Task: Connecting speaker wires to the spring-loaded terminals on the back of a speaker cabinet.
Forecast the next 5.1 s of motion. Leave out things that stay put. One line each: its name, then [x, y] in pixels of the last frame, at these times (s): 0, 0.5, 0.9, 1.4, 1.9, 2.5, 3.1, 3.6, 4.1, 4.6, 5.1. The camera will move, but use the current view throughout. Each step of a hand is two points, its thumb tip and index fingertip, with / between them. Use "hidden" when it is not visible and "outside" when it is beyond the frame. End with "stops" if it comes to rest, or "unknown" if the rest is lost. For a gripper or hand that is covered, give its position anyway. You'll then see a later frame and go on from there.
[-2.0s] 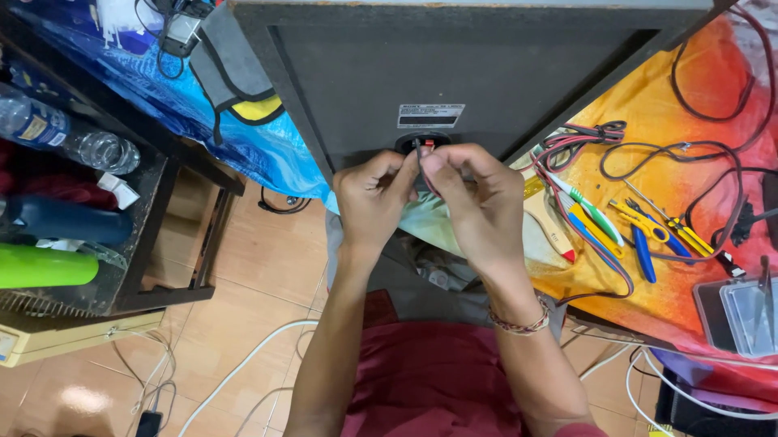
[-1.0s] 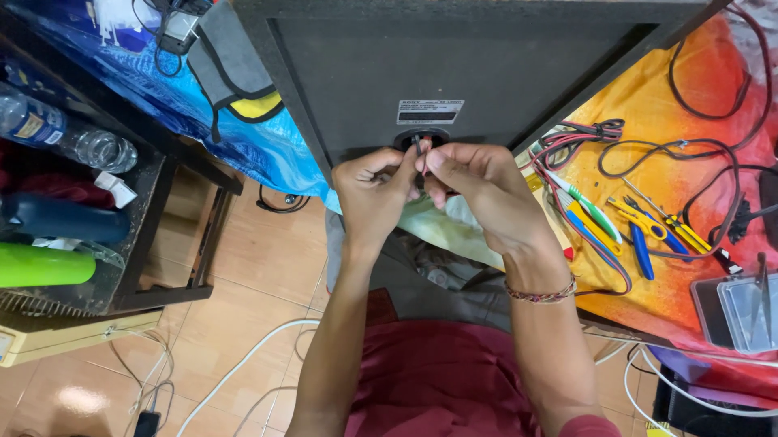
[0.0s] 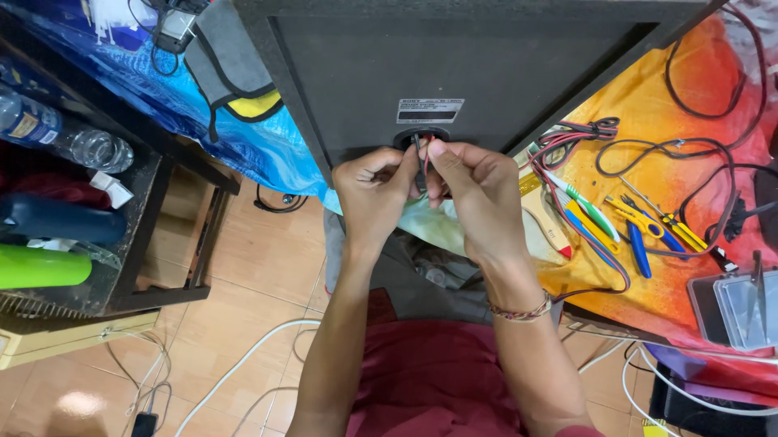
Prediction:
left hand: [418, 150]/[424, 173] [418, 148]/[426, 171] [419, 150]/[427, 171] [417, 156]/[421, 173] [411, 168]/[417, 165] [383, 162]/[379, 141] [397, 166]/[402, 169] [389, 166]/[398, 171] [403, 177]/[387, 158] [397, 168]/[391, 159] [388, 168]/[389, 165]
right hand: [429, 143]/[415, 160] [423, 155]/[418, 169] [421, 152]/[418, 169] [412, 168]/[413, 165] [419, 167]/[408, 171] [409, 161]/[407, 162] [410, 162]/[403, 170] stops

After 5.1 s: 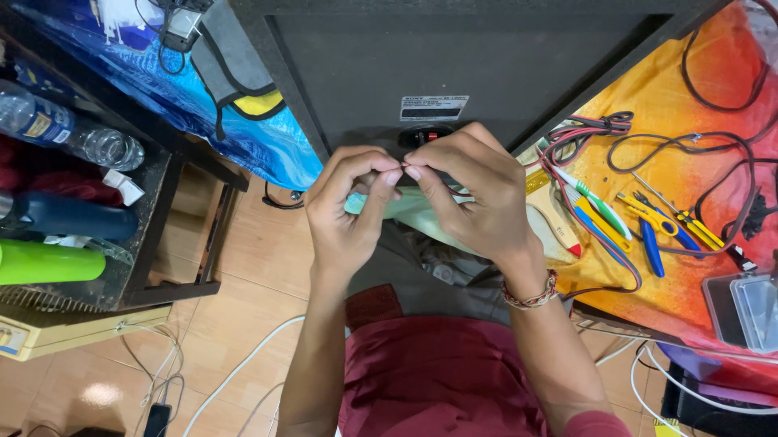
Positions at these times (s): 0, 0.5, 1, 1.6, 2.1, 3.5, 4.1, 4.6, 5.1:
left hand: [392, 166]/[393, 163] [393, 167]/[378, 155] [403, 163]/[399, 160] [399, 163]/[392, 151] [399, 163]/[403, 165] [405, 165]/[407, 170] [396, 167]/[402, 171] [414, 162]/[422, 150] [416, 147]/[427, 150]
right hand: [410, 159]/[405, 166] [412, 158]/[404, 164] [413, 156]/[405, 163] [410, 159]/[404, 169] [413, 159]/[404, 168] [419, 161]/[413, 169] [420, 159]/[415, 167] [425, 156]/[422, 152] [429, 152]/[433, 152]

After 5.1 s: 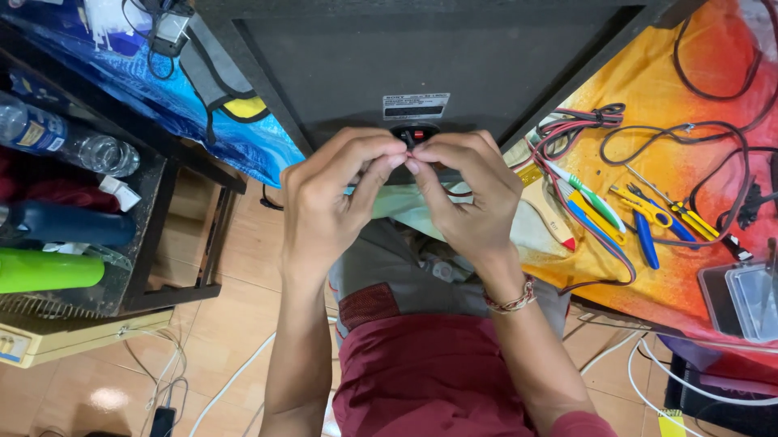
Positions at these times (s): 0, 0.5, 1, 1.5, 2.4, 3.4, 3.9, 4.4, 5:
left hand: [396, 147]/[407, 150] [402, 155]/[400, 164] [399, 145]/[405, 164] [401, 147]/[406, 169] [400, 147]/[411, 173] [407, 158]/[413, 174] [401, 168]/[405, 155] [388, 162]/[397, 165] [375, 164]/[387, 183]
right hand: [411, 151]/[414, 151] [418, 144]/[423, 143] [417, 150]/[411, 172] [415, 145]/[411, 164] [418, 142]/[411, 156] [405, 154]/[405, 158] [409, 161]/[395, 164] [405, 166]/[401, 163] [402, 167]/[392, 170]

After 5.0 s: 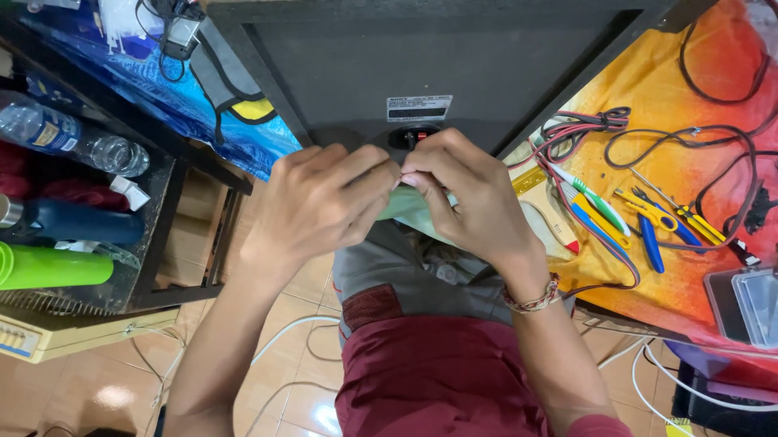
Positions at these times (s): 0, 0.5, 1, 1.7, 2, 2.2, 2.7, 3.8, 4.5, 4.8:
red and black speaker wire: [566, 131] [565, 132] [565, 133] [576, 158] [591, 170] [590, 173] [591, 181] [587, 186] [584, 173] [584, 168]
left hand: [379, 164]/[391, 183] [386, 163]/[386, 162] [408, 195]/[385, 140] [400, 170]/[395, 147] [401, 167]/[404, 161] [404, 180]/[404, 163] [408, 187]/[418, 182] [404, 176]/[408, 178] [413, 163]/[419, 165] [411, 154]/[414, 164]
right hand: [406, 167]/[396, 170] [413, 164]/[406, 164] [416, 165]/[408, 163] [423, 161]/[418, 160] [428, 167]/[413, 167] [428, 168]/[413, 170] [430, 170]/[417, 173] [424, 175]/[415, 174] [435, 164]/[427, 160] [426, 153]/[417, 163]

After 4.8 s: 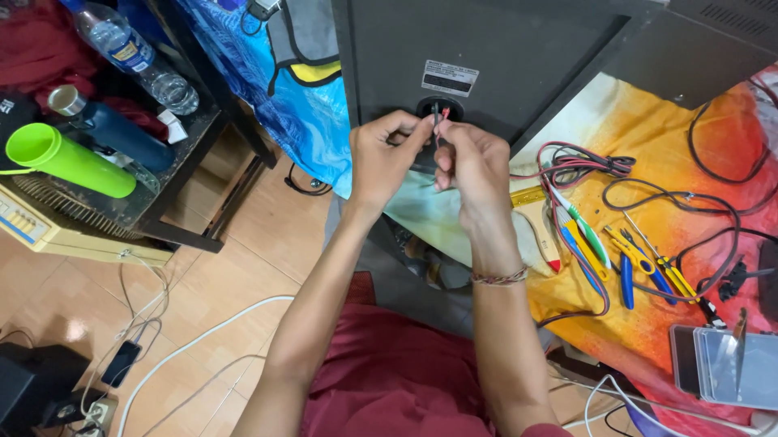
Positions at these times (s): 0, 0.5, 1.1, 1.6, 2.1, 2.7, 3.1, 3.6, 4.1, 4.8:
red and black speaker wire: [571, 165] [587, 145] [562, 120] [562, 149] [579, 174] [572, 173] [567, 170] [561, 169] [561, 168] [558, 162]
left hand: [431, 121]/[431, 131] [433, 116]/[433, 135] [429, 119]/[423, 163] [435, 119]/[430, 159] [436, 123]/[444, 155] [435, 121]/[445, 159] [433, 120]/[440, 161] [434, 120]/[437, 163] [433, 113]/[432, 170] [430, 117]/[422, 168]
right hand: [444, 123]/[434, 132] [444, 120]/[435, 130] [442, 124]/[435, 134] [444, 121]/[437, 136] [441, 123]/[436, 138] [439, 121]/[432, 135] [443, 114]/[433, 130] [441, 115]/[433, 131] [438, 128]/[446, 114] [444, 114]/[441, 105]

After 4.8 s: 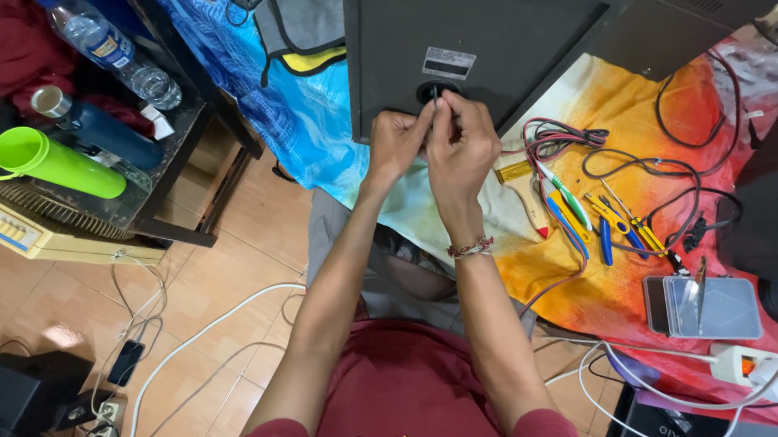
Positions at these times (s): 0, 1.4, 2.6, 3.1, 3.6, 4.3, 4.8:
dark grey speaker cabinet: [464, 49] [464, 49] [464, 49] [464, 49] outside outside outside
red and black speaker wire: [552, 140] [599, 109] [599, 109] [599, 109] [599, 109] [599, 109] hidden
left hand: [430, 103]/[425, 151] [471, 168]/[472, 148] [592, 236]/[617, 184] [401, 104]/[333, 19] outside outside outside
right hand: [447, 100]/[444, 92] [509, 180]/[503, 180] [661, 209]/[598, 178] [515, 144]/[564, 80] [547, 102]/[606, 48] outside outside

